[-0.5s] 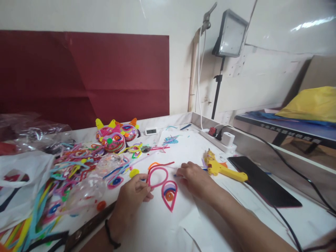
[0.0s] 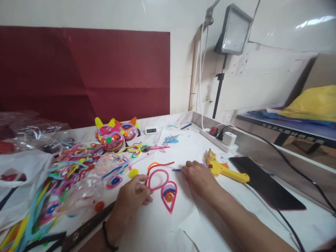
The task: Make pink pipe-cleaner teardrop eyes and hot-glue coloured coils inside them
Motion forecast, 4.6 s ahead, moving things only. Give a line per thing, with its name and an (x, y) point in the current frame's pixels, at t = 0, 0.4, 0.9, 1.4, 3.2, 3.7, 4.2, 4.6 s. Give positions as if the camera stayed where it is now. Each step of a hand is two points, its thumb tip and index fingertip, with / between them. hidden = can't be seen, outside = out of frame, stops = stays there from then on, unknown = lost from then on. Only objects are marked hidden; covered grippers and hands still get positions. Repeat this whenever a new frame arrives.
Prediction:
pink pipe-cleaner loop: (158, 180) (155, 176) (153, 172) (151, 171) (146, 165) (143, 166) stops
yellow hot glue gun: (223, 169) (223, 169) (223, 169) (218, 167) (168, 202) (171, 201) (158, 203) (162, 200)
blue pipe cleaner: (180, 170) (194, 173) stops
left hand: (151, 190)/(148, 180) (152, 187)/(147, 179) (155, 185)/(148, 180) (156, 188)/(148, 182) (147, 179)/(146, 180) (146, 179)/(145, 182) (142, 177)/(142, 179) (145, 177)/(144, 179)
right hand: (183, 179)/(185, 176) (185, 166)/(181, 167) (225, 171)/(223, 174) (220, 173)/(221, 167) (189, 225)/(177, 201) (186, 221)/(175, 204) (183, 221)/(168, 202) (192, 223)/(172, 198)

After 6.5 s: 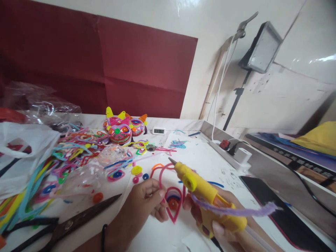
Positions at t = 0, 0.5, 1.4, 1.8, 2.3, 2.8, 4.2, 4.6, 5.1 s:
pink pipe-cleaner loop: (169, 178) (163, 171) (152, 156) stops
yellow hot glue gun: (204, 198) (208, 199) (191, 208) (187, 212) stops
left hand: (172, 190)/(164, 195) (165, 181)/(158, 188) (151, 171)/(150, 176) stops

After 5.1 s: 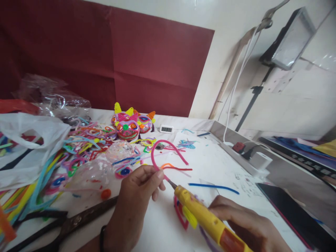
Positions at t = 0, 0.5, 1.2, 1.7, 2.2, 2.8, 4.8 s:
yellow hot glue gun: (207, 220) (206, 220) (208, 220) (207, 220) (207, 220) (209, 221) (271, 211)
right hand: (228, 239)/(203, 226) (223, 242)/(204, 230) outside/(205, 222) (221, 234)/(206, 223) (224, 238)/(205, 224) (264, 251)/(205, 222) (270, 224)/(280, 194)

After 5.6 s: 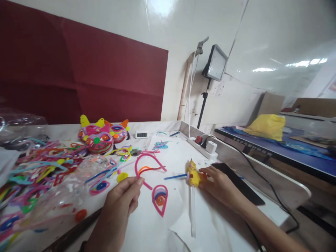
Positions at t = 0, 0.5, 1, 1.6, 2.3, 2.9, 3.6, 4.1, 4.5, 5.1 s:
pink pipe-cleaner loop: (148, 167) (153, 170) (155, 174) (157, 177) (155, 179) (156, 178) (155, 178) (155, 177) stops
yellow hot glue gun: (196, 176) hidden hidden (202, 180) stops
left hand: (147, 182)/(141, 185) (151, 185)/(146, 189) (153, 187)/(149, 191) (152, 186)/(148, 197) (151, 185)/(149, 192) (152, 185)/(149, 191) (153, 186)/(149, 189) (154, 185)/(147, 186) stops
right hand: (201, 182)/(198, 173) (168, 170)/(177, 180) (169, 179)/(171, 181) (167, 186)/(171, 185) (162, 192)/(167, 192) (160, 189)/(166, 191) (157, 186)/(165, 191) (157, 187)/(164, 190) (156, 185)/(164, 190) (158, 184)/(163, 190)

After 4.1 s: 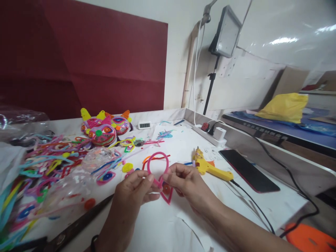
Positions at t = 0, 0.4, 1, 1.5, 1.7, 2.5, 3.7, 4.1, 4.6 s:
pink pipe-cleaner loop: (158, 167) (158, 166) (159, 165) (160, 165) (160, 164) (159, 164) (156, 172) (149, 193) (151, 194)
left hand: (157, 175)/(151, 176) (158, 173)/(150, 176) (159, 174)/(151, 175) (164, 182)/(153, 178) (165, 186)/(153, 177) (162, 183)/(148, 174) (155, 187)/(136, 173) (144, 208)/(128, 191) (146, 211)/(131, 192)
right hand: (160, 177)/(168, 180) (160, 175)/(168, 180) (161, 174)/(168, 180) (161, 173)/(169, 179) (163, 172)/(169, 179) (162, 173)/(168, 180) (171, 169)/(169, 170) (171, 172)/(170, 175) (165, 188)/(163, 192)

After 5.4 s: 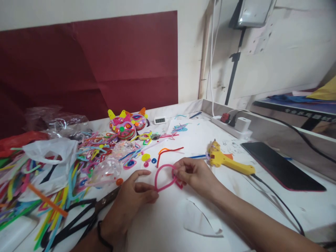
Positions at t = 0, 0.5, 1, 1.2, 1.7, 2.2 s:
pink pipe-cleaner loop: (165, 178) (165, 178) (165, 179) (160, 186) (157, 191) (158, 187)
left hand: (162, 191)/(150, 175) (158, 192)/(152, 179) (148, 185)/(151, 182) (144, 185)/(149, 184) (154, 193)/(160, 180) (156, 195)/(161, 173)
right hand: (176, 173)/(175, 172) (175, 174)/(175, 173) (169, 170)/(172, 172) (161, 171)/(165, 174) (179, 163)/(175, 165) (212, 186)/(205, 188)

